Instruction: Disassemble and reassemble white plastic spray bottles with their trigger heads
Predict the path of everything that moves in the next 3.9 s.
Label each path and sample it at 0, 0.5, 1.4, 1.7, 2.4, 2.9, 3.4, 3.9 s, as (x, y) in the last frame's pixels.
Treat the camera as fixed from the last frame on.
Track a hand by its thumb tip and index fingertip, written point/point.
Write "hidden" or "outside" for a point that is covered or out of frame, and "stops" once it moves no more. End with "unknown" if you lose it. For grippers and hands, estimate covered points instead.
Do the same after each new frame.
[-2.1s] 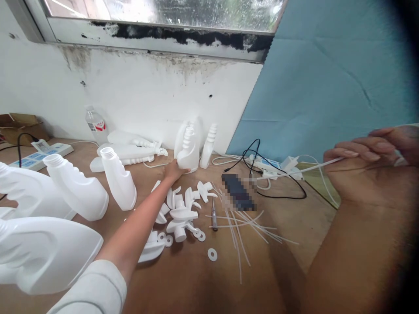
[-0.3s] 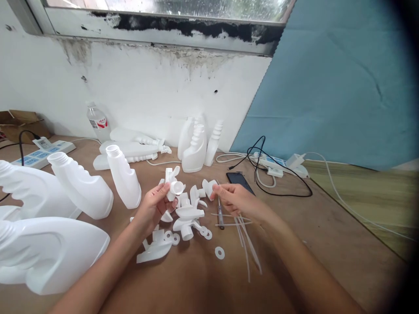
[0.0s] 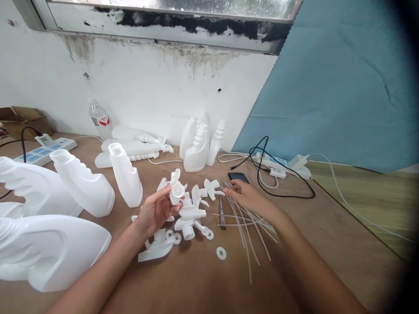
white trigger spray head: (177, 189) (178, 192) (182, 194) (181, 193) (179, 196) (178, 196) (179, 198) (181, 200)
small clear-handled screwdriver: (222, 216) (222, 217) (225, 217) (219, 226) (209, 237) (220, 229) (226, 225) (222, 201)
left hand: (173, 185)/(182, 188) (174, 187)/(181, 192) (179, 192)/(182, 196) (179, 192)/(182, 193) (179, 191)/(180, 199) (179, 193)/(180, 202) (180, 193)/(182, 202) (183, 195)/(188, 200)
right hand: (224, 189)/(227, 185) (227, 209)/(220, 214) (207, 209)/(214, 216) (206, 215)/(216, 229) (197, 224)/(206, 241) (203, 216)/(216, 234) (211, 208)/(217, 226) (207, 195)/(218, 205)

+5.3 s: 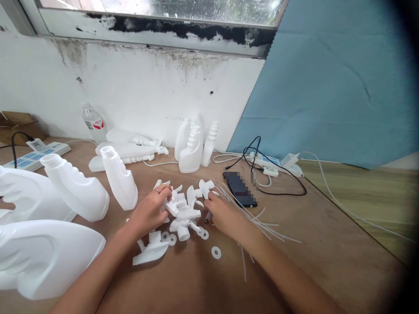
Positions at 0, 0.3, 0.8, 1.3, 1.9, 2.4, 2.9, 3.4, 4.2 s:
white ring washer: (216, 252) (216, 252) (202, 244) (194, 243) stops
white plastic spray bottle: (127, 151) (127, 151) (127, 151) (127, 151) (127, 151) (127, 151) (125, 149) (151, 147) (204, 188)
white trigger spray head: (162, 150) (162, 150) (162, 150) (162, 150) (162, 150) (162, 150) (161, 150) (186, 127) (275, 122)
left hand: (165, 208)/(170, 203) (161, 207)/(170, 200) (179, 215)/(181, 214) (186, 222)/(184, 225) (185, 222)/(187, 225) (182, 217)/(182, 221) (178, 210)/(179, 214) (175, 200)/(179, 203) (201, 227)/(180, 186)
right hand: (217, 213)/(207, 212) (210, 210)/(205, 211) (205, 238)/(206, 237) (207, 226)/(209, 228) (197, 205)/(196, 211) (159, 164)/(160, 156) (157, 152)/(160, 152) (180, 126)/(182, 122) (281, 127)/(311, 104)

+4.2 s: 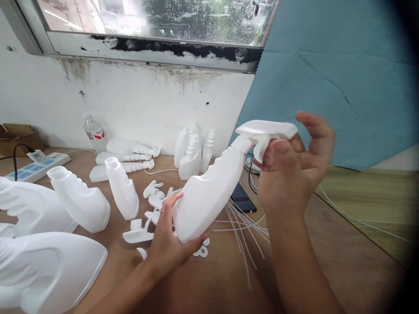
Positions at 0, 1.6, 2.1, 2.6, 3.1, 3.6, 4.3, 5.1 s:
small clear-handled screwdriver: (204, 222) (204, 222) (204, 222) (204, 222) (204, 222) (204, 222) (203, 223) (219, 212)
white plastic spray bottle: (206, 196) (177, 161) (167, 145) stops
white trigger spray head: (265, 135) hidden hidden hidden (186, 181) (167, 188) (167, 199) (175, 202)
thin translucent dip tube: hidden hidden hidden hidden (246, 237) (243, 221) hidden hidden
left hand: (203, 234)/(182, 194) (177, 188)/(179, 194) (172, 158)/(167, 156) (170, 150)/(164, 142) (185, 186)/(185, 186) (166, 189)/(170, 190) (164, 194)/(171, 203) (173, 197)/(177, 204)

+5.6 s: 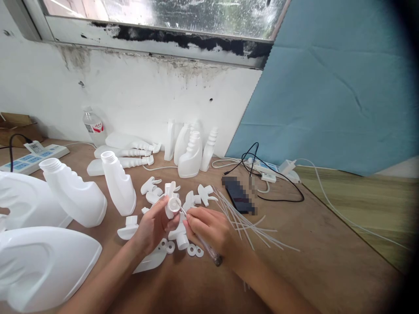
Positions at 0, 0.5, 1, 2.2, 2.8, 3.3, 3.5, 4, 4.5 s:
small clear-handled screwdriver: (204, 240) (213, 225) (211, 235) (214, 229) (211, 237) (214, 228) (217, 228) (219, 233) (219, 234)
white trigger spray head: (173, 200) (173, 203) (174, 202) (174, 204) (175, 204) (174, 204) (174, 206) (174, 207) (175, 212)
left hand: (171, 195)/(176, 210) (172, 198)/(173, 209) (172, 198)/(174, 208) (173, 199)/(175, 211) (174, 200)/(176, 209) (175, 202)/(173, 214) (176, 204)/(172, 212) (177, 204)/(172, 209) (174, 203)/(173, 223)
right hand: (190, 221)/(190, 232) (193, 211)/(196, 226) (192, 216)/(197, 231) (195, 212)/(196, 226) (195, 218)/(191, 230) (196, 211)/(195, 226) (196, 209)/(203, 225) (200, 211)/(200, 229) (198, 213)/(203, 230)

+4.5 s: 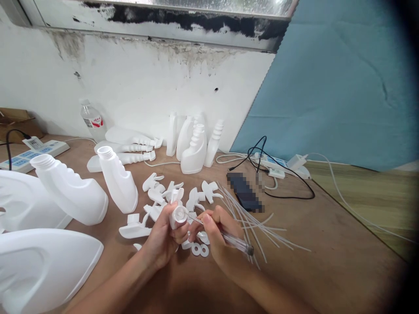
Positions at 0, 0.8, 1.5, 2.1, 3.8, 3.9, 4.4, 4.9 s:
small clear-handled screwdriver: (228, 238) (216, 207) (214, 209) (207, 206) stops
white trigger spray head: (178, 212) (183, 204) (174, 206) (173, 203) hidden hidden hidden hidden
white plastic spray bottle: (118, 182) (118, 182) (118, 182) (118, 182) (80, 191) (79, 191) (84, 193) (84, 193)
white plastic spray bottle: (73, 192) (73, 192) (73, 192) (73, 192) (45, 194) (44, 194) (48, 195) (48, 195)
white plastic spray bottle: (49, 267) (49, 267) (49, 267) (49, 267) hidden hidden outside outside
white trigger spray head: (151, 156) (151, 156) (151, 156) (151, 156) (151, 156) (151, 156) (146, 155) (157, 141)
left hand: (178, 203)/(176, 224) (193, 213)/(190, 208) (168, 210)/(179, 198) (160, 207)/(176, 195) unknown
right hand: (204, 214)/(210, 233) (203, 206)/(212, 213) (224, 207)/(217, 205) (214, 192)/(211, 193) (79, 229)/(82, 174) (78, 231)/(82, 174) (140, 161)/(142, 155) (155, 143)/(156, 141)

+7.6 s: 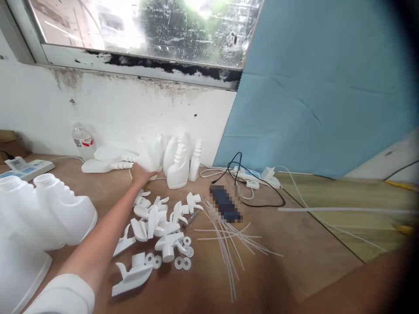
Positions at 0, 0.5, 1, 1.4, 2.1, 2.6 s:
small clear-handled screwdriver: (191, 218) (191, 218) (191, 218) (191, 218) (193, 197) (187, 208)
white trigger spray head: hidden (378, 142) (168, 192) (154, 200) (148, 205) (152, 207)
thin translucent dip tube: hidden (284, 239) (217, 260) (221, 239) hidden hidden
left hand: (159, 170)/(139, 160) (159, 169)/(134, 160) (172, 195)/(176, 188) (151, 196)/(156, 191) (148, 199)/(155, 197) (151, 200)/(158, 208)

